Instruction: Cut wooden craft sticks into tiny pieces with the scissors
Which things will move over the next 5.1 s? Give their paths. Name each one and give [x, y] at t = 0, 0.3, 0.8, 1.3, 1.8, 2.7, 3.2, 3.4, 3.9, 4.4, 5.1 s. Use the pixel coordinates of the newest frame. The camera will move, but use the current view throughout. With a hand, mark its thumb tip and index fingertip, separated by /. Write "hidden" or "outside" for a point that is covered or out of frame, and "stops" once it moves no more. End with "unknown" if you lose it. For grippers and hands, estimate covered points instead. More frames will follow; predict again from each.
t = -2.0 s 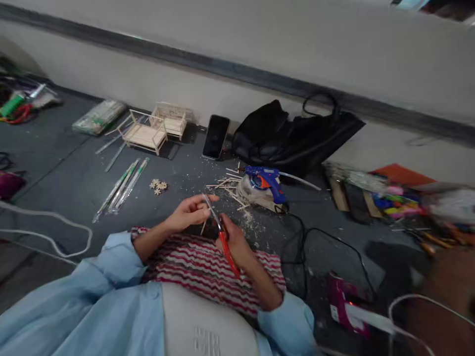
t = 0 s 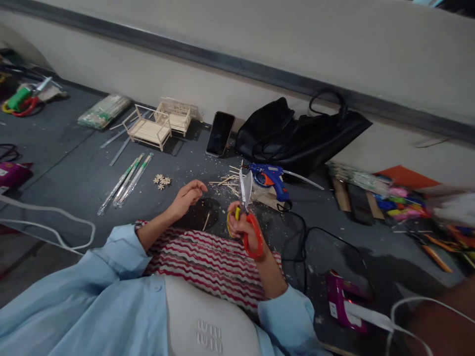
scissors with orange and yellow handles: [246, 211] [241, 213] [239, 212] [235, 212] [236, 212] [246, 216] [237, 220] [236, 219] [238, 220] [239, 219] [231, 215]
short wooden stick piece: hidden hidden hidden hidden [221, 184] [227, 203] [230, 211] [229, 210] [230, 211] [229, 211] [216, 194]
left hand: [202, 190]/[205, 192] [208, 195]/[208, 195] [220, 194]/[218, 194] [221, 193]/[218, 192] [217, 188]/[217, 188] [227, 202]/[223, 202] [229, 208]/[226, 210] [229, 209]/[226, 210] [231, 209]/[227, 212] [230, 210]/[224, 211] [222, 195]/[219, 199]
right hand: [233, 224]/[231, 210] [233, 217]/[235, 205] [232, 218]/[233, 202] [230, 217]/[232, 202] [232, 216]/[233, 201] [234, 211]/[237, 209] [230, 214]/[231, 211] [230, 215]/[229, 210] [232, 214]/[231, 210] [228, 213]/[229, 212] [229, 216]/[229, 203]

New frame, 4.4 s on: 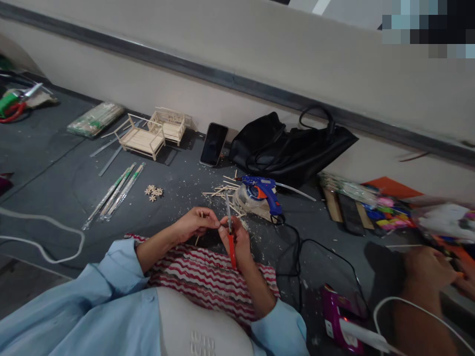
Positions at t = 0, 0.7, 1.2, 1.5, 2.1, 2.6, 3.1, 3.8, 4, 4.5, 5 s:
scissors with orange and yellow handles: [231, 232] [224, 227] stops
short wooden stick piece: [221, 224] [208, 207] stops
left hand: [222, 224]/[216, 224] [213, 209]/[210, 212] [213, 211]/[212, 212] stops
right hand: [220, 226]/[221, 225] [221, 229]/[221, 215] stops

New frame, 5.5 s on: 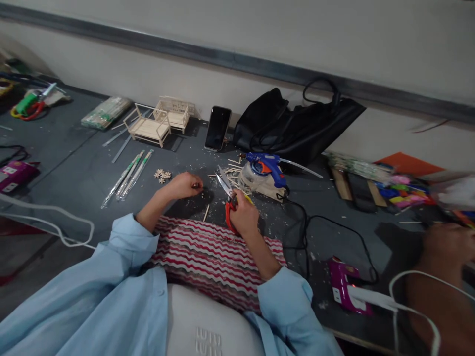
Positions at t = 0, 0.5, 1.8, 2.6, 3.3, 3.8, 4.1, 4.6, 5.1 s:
scissors with orange and yellow handles: [231, 198] [232, 197] [228, 210] stops
short wooden stick piece: [202, 187] hidden [213, 185] [216, 188] stops
left hand: [198, 190]/[201, 191] [192, 187]/[198, 184] [219, 186]/[218, 193] stops
right hand: [232, 203]/[230, 192] [230, 202]/[230, 193] [225, 213]/[223, 194] [226, 214]/[223, 199] [226, 214]/[223, 200] [226, 214]/[223, 203] stops

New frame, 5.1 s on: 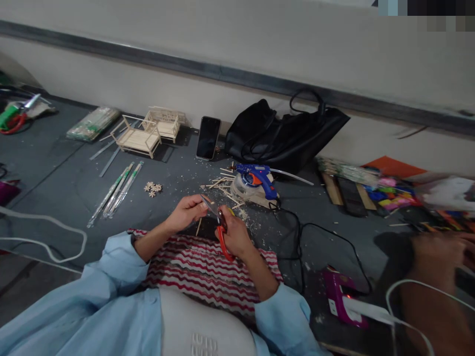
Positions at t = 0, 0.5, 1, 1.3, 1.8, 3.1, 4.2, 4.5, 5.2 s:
scissors with orange and yellow handles: [221, 222] [221, 220] [222, 224] [220, 225] [219, 226] [221, 226] [218, 225] [231, 217] [230, 217]
left hand: [209, 203]/[210, 208] [210, 203]/[212, 207] [209, 204]/[214, 203] [207, 206]/[212, 203] [206, 206]/[210, 204] [208, 203]/[214, 200] [206, 194]/[209, 202] [188, 175]/[188, 177] [193, 153]/[191, 150]
right hand: [219, 229]/[215, 216] [220, 228]/[218, 215] [221, 232]/[219, 221] [219, 233]/[217, 223] [217, 236]/[214, 224] [217, 233]/[215, 218] [212, 239]/[211, 226] [217, 227]/[222, 217] [216, 223]/[221, 214]

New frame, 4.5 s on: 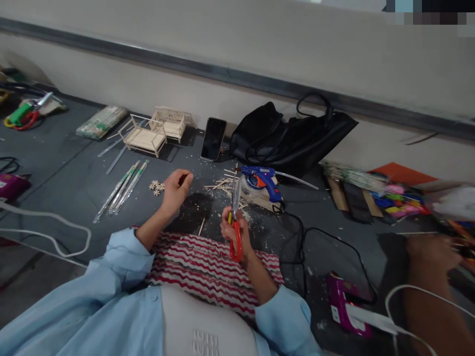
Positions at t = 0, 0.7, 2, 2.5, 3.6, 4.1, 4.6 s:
scissors with orange and yellow handles: [235, 219] [234, 218] [222, 219] [222, 220] [229, 212] [224, 217] [228, 213]
left hand: [192, 175]/[192, 177] [198, 154]/[196, 151] [208, 201]/[206, 199] [208, 201]/[205, 199] [192, 200]/[198, 197] [202, 197]/[199, 190] [194, 202]/[200, 202]
right hand: [220, 228]/[225, 218] [219, 224]/[224, 215] [221, 227]/[218, 211] [221, 227]/[219, 212] [227, 219]/[226, 208] [221, 221]/[221, 210] [223, 217]/[225, 204]

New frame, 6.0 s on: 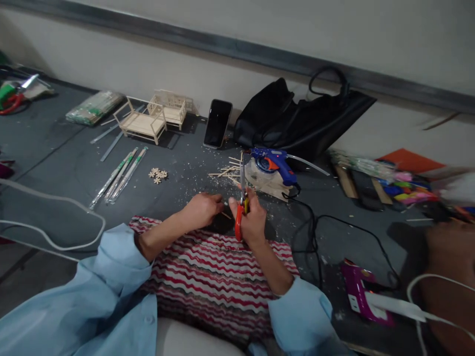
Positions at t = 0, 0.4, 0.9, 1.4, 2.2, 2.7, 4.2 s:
scissors with orange and yellow handles: [242, 201] [239, 205] [231, 208] [225, 207] [229, 207] stops
thin wooden craft stick: [225, 215] [222, 199] [216, 186] [207, 183] [215, 186] stops
left hand: [216, 212]/[218, 212] [219, 194]/[219, 196] [213, 183]/[208, 180] [209, 177]/[208, 174] [218, 186]/[217, 185] [220, 188]/[219, 186] [219, 190]/[219, 194]
right hand: [233, 199]/[239, 187] [230, 200]/[235, 189] [224, 206]/[225, 193] [220, 209]/[221, 195] [220, 208]/[224, 191] [221, 209]/[224, 194] [229, 218]/[224, 203]

